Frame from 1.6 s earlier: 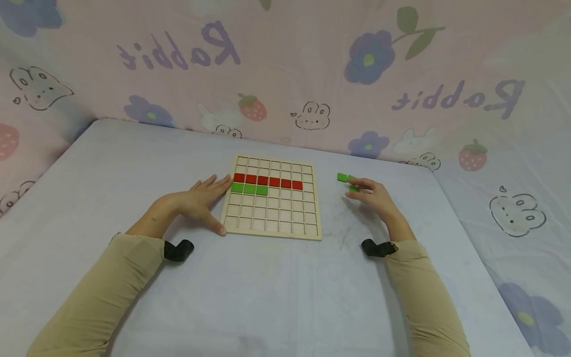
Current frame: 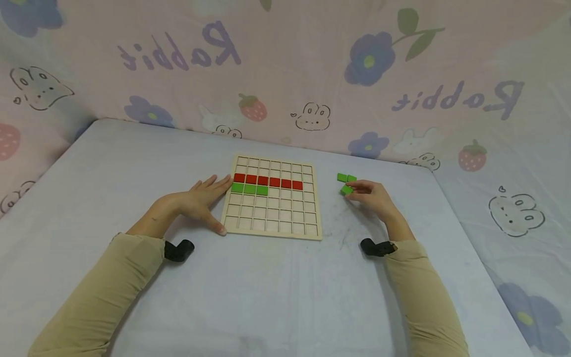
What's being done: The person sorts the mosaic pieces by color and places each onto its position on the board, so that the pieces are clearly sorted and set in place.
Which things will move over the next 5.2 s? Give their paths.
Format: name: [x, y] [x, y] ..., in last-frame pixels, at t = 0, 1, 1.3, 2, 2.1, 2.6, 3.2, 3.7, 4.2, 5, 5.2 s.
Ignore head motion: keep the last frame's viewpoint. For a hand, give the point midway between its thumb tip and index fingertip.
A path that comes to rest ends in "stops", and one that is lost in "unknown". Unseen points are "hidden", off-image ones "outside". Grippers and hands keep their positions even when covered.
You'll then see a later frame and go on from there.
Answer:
green square mosaic tile: [347, 190] [328, 187] [323, 187] [308, 183] [305, 183] [295, 183] [284, 185] [278, 190] [275, 190] stops
right hand: [350, 190] [331, 188] [325, 188] [310, 184] [307, 184] [296, 183] [285, 187] [279, 190] [277, 192] [289, 182] [294, 181]

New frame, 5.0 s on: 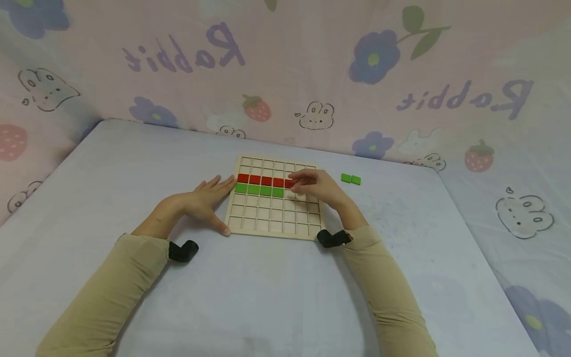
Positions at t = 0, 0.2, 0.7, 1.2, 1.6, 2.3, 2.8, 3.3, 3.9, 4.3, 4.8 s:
green square mosaic tile: [346, 178] [346, 178] [346, 178] [346, 178] [346, 178] [346, 178] [346, 178] [344, 179] [342, 182] [340, 182] [335, 183]
right hand: [293, 183] [298, 182] [312, 179] [325, 177] [332, 175] [340, 175] [348, 175] [347, 178] [345, 182] [344, 182] [339, 183]

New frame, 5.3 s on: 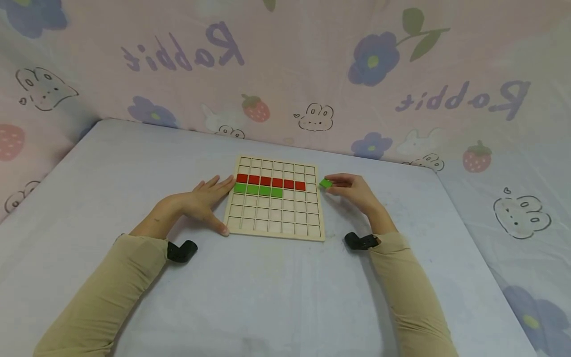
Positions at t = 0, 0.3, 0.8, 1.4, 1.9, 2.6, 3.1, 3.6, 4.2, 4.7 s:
green square mosaic tile: [326, 183] [321, 185] [311, 185] [300, 186] [294, 190] [292, 194] stops
right hand: [330, 184] [324, 185] [314, 185] [303, 185] [297, 191] [295, 195] [295, 193] [305, 187] [315, 186] [326, 183]

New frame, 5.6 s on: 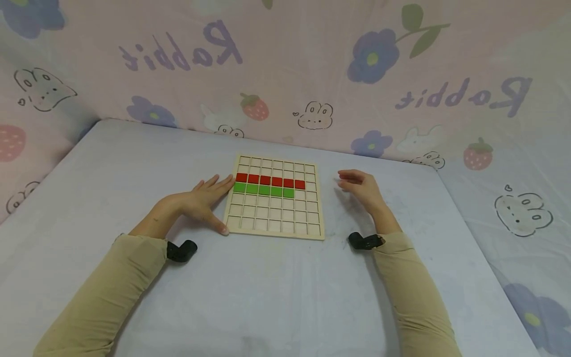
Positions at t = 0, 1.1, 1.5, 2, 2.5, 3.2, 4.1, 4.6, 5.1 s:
green square mosaic tile: hidden [352, 177] [352, 178] [349, 180] [349, 183] [345, 185] [334, 186] [326, 187] [320, 189]
right hand: [343, 178] [355, 177] [355, 178] [353, 179] [351, 183] [349, 186] [338, 186] [329, 188] [321, 191]

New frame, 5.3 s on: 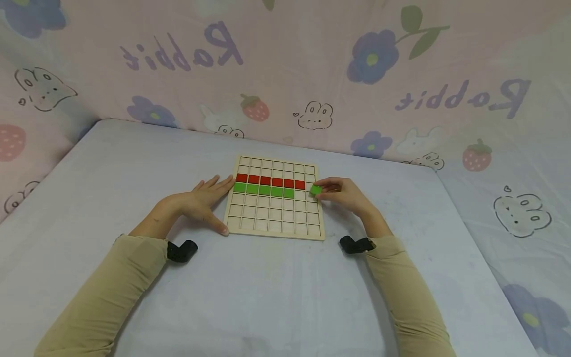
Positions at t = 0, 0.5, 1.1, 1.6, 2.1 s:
green square mosaic tile: [316, 190] [309, 193] [305, 194] [300, 195] [300, 194]
right hand: [318, 191] [312, 194] [308, 196] stops

